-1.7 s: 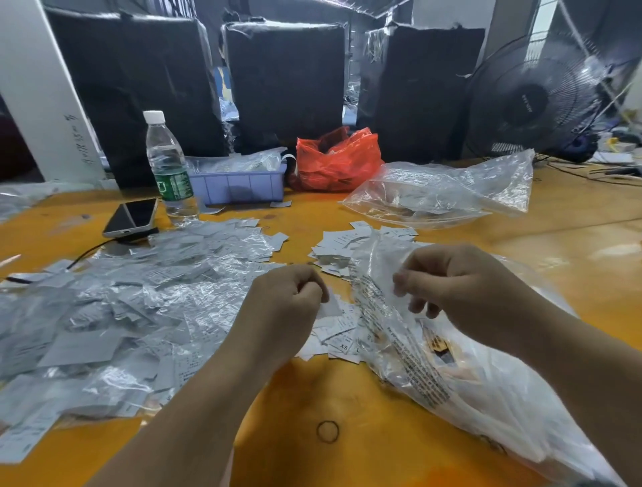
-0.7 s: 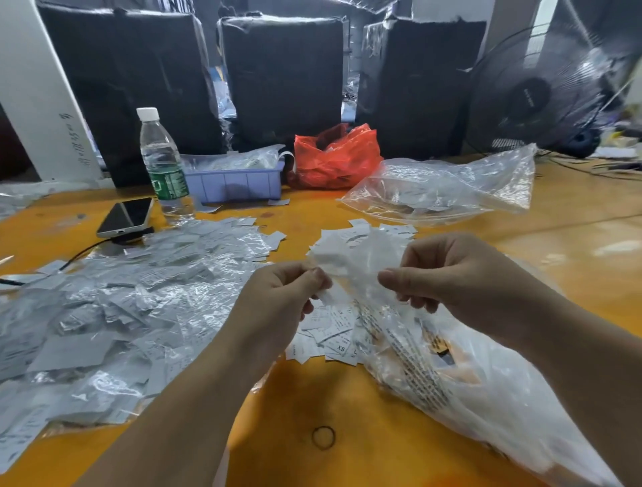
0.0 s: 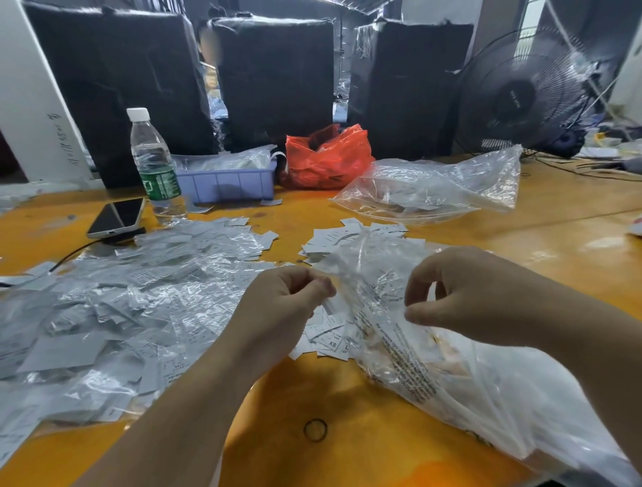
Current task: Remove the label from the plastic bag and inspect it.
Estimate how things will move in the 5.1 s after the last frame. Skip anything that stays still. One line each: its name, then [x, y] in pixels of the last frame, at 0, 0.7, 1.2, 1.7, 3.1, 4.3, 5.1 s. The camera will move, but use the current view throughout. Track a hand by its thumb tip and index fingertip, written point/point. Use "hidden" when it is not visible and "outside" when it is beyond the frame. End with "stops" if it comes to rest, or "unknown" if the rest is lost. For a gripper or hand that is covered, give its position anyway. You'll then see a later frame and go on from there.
large printed plastic bag: [461, 363] [401, 279] stops
white size L label: [329, 303] [296, 279] [282, 244] [278, 245] [270, 243] [264, 250] [280, 259]
small clear plastic pouch: [339, 271] [302, 251] [307, 254] [304, 275] [293, 297] [296, 291] [299, 287]
left hand: [330, 279]/[338, 293] [300, 252]/[306, 274] [271, 260]/[279, 247] [274, 261]/[280, 257] [270, 251]/[268, 256] [269, 264]/[275, 258] [279, 248]/[253, 286]
right hand: [399, 309]/[407, 315] [299, 260]/[303, 267] [302, 254]/[312, 263] [301, 278]/[299, 264] [290, 307]/[281, 263] [283, 289]/[284, 262] [291, 273]/[298, 284]

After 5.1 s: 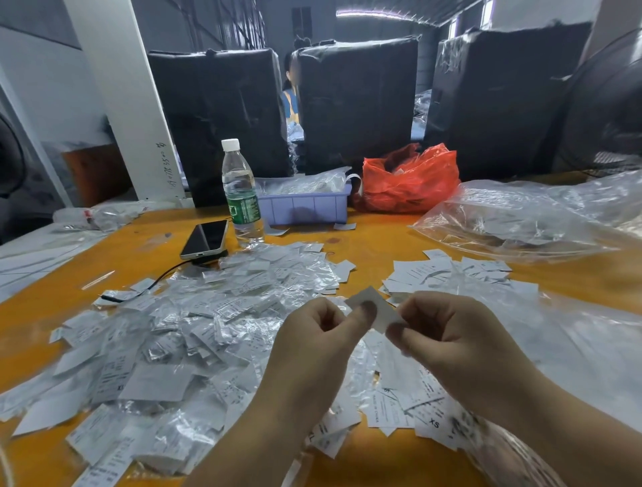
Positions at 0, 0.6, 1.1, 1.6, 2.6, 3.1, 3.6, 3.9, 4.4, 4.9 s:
white size L label: [375, 310] [356, 302] [363, 319] [362, 340] [372, 320] [359, 310] [369, 319] [370, 318] [372, 317] [355, 305]
small clear plastic pouch: [396, 346] [392, 356] [402, 365] [403, 370] [406, 362] [406, 369] [406, 351] [400, 331] [404, 358] [405, 327]
left hand: [377, 300]/[343, 339] [359, 319]/[372, 308] [348, 312]/[353, 334] [385, 335]/[366, 349] [397, 330]/[398, 319] [371, 313]/[360, 287] [364, 323]/[379, 333] [423, 349]/[402, 369] [396, 336]/[391, 340] [370, 314]/[366, 280]
right hand: [386, 327]/[397, 344] [382, 349]/[374, 312] [393, 358]/[381, 291] [385, 364]/[374, 349] [390, 363]/[388, 345] [397, 385]/[367, 310] [403, 353]/[385, 325] [405, 332]/[408, 319] [383, 383]/[372, 342] [405, 360]/[382, 309]

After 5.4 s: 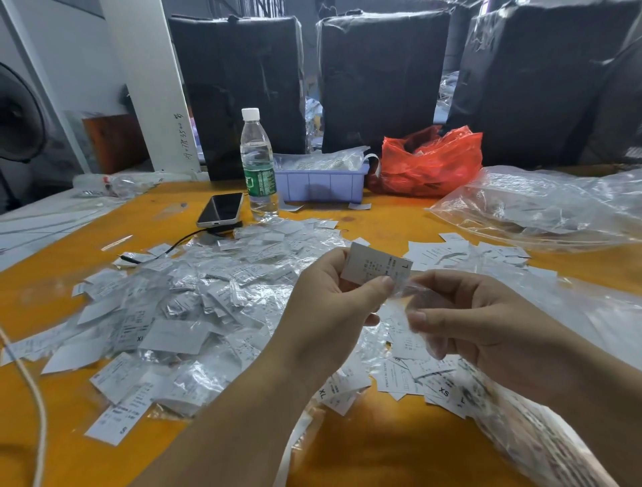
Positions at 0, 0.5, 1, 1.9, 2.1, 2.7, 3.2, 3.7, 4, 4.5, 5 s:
white size L label: [376, 269] [384, 279] [387, 286] [391, 289] [387, 286] [387, 289] [384, 288] stops
small clear plastic pouch: [421, 311] [432, 299] [432, 300] [432, 301] [432, 298] [430, 303] [433, 299] [439, 298] stops
left hand: [392, 279]/[392, 265] [383, 280]/[398, 279] [386, 292]/[402, 294] [392, 295]/[411, 297] [392, 293]/[410, 292] [392, 295]/[410, 293] [386, 292]/[405, 293] [383, 290]/[408, 292] [382, 291]/[410, 294] [383, 294]/[405, 296] [378, 291]/[402, 296]
right hand: [415, 334]/[391, 303] [421, 303]/[409, 305] [425, 298]/[418, 303] [422, 301]/[411, 306] [427, 297]/[406, 285] [422, 304]/[408, 294] [427, 292]/[416, 292] [427, 291]/[440, 308] [430, 291]/[447, 309] [424, 300]/[437, 313] [426, 297]/[449, 309]

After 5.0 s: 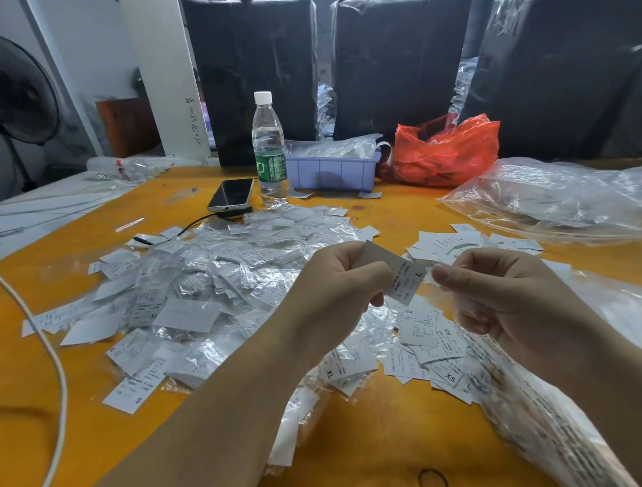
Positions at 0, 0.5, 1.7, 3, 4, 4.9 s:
white size L label: [392, 272] [390, 271] [393, 274] [399, 272] [428, 292] [426, 301]
small clear plastic pouch: [449, 286] [449, 286] [450, 289] [442, 291] [433, 297] [426, 299]
left hand: [388, 276]/[413, 281] [386, 277]/[407, 281] [385, 278]/[406, 281] [390, 280]/[409, 283] [431, 293]/[432, 292] [403, 274]/[408, 293]
right hand: [437, 283]/[459, 296] [435, 286]/[450, 291] [442, 283]/[430, 291] [431, 298]/[422, 289] [429, 295]/[414, 278] [426, 294]/[410, 296]

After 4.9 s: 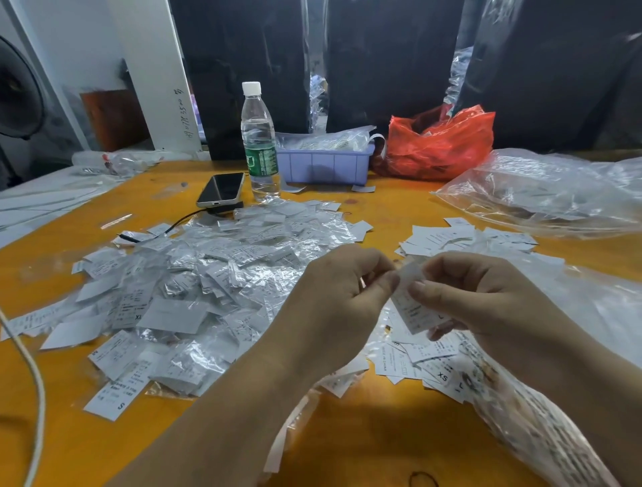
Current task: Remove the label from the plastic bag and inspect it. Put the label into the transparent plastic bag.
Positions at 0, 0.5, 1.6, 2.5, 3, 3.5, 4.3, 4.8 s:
large printed plastic bag: [552, 392] [552, 392] [552, 392] [619, 424] [621, 419] [635, 429] [556, 366] [556, 366]
white size L label: [418, 300] [349, 287] hidden hidden hidden hidden hidden hidden
small clear plastic pouch: [418, 298] [351, 291] hidden hidden hidden hidden hidden hidden
white size XS label: hidden hidden [396, 306] [400, 323] [400, 325] [404, 324] [382, 283] [370, 282]
small clear plastic pouch: hidden hidden hidden hidden hidden hidden [411, 261] [408, 278]
left hand: [394, 272]/[400, 291] [336, 256]/[342, 257] [405, 310]/[410, 298] [383, 295]/[414, 283] [386, 299]/[413, 282] [391, 303]/[417, 285] [382, 273]/[397, 260] [364, 272]/[380, 255]
right hand: [417, 294]/[401, 295] [422, 290]/[416, 292] [401, 306]/[398, 305] [556, 329]/[521, 341] [525, 334]/[501, 313] [563, 363]/[559, 377] [393, 280]/[404, 265] [398, 285]/[397, 249]

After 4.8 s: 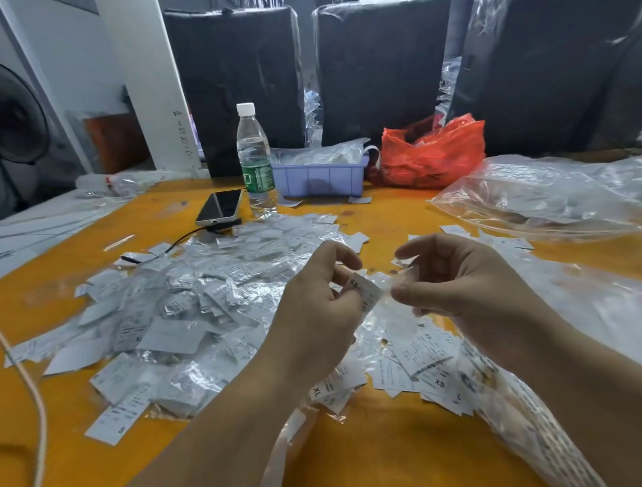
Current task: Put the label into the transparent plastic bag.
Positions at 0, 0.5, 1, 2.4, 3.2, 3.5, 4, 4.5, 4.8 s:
white size XS label: [362, 296] [367, 304] [372, 311] hidden [359, 314] [344, 289] [365, 296] stops
small clear plastic pouch: [399, 291] [391, 288] [408, 272] [391, 298] [406, 287] [402, 285] [414, 297] [413, 301] [405, 294]
left hand: [357, 286]/[370, 269] [358, 295]/[380, 281] [369, 295]/[369, 260] [384, 288]/[383, 300] [382, 257]/[351, 326] [337, 280]/[334, 298] [363, 276]/[371, 282] [378, 281]/[380, 284] [377, 280]/[381, 281]
right hand: [390, 298]/[388, 263] [393, 284]/[390, 276] [398, 283]/[389, 247] [373, 323]/[363, 278] [408, 302]/[404, 290] [396, 294]/[393, 296] [397, 289]/[397, 302] [394, 285]/[388, 300] [397, 286]/[383, 275]

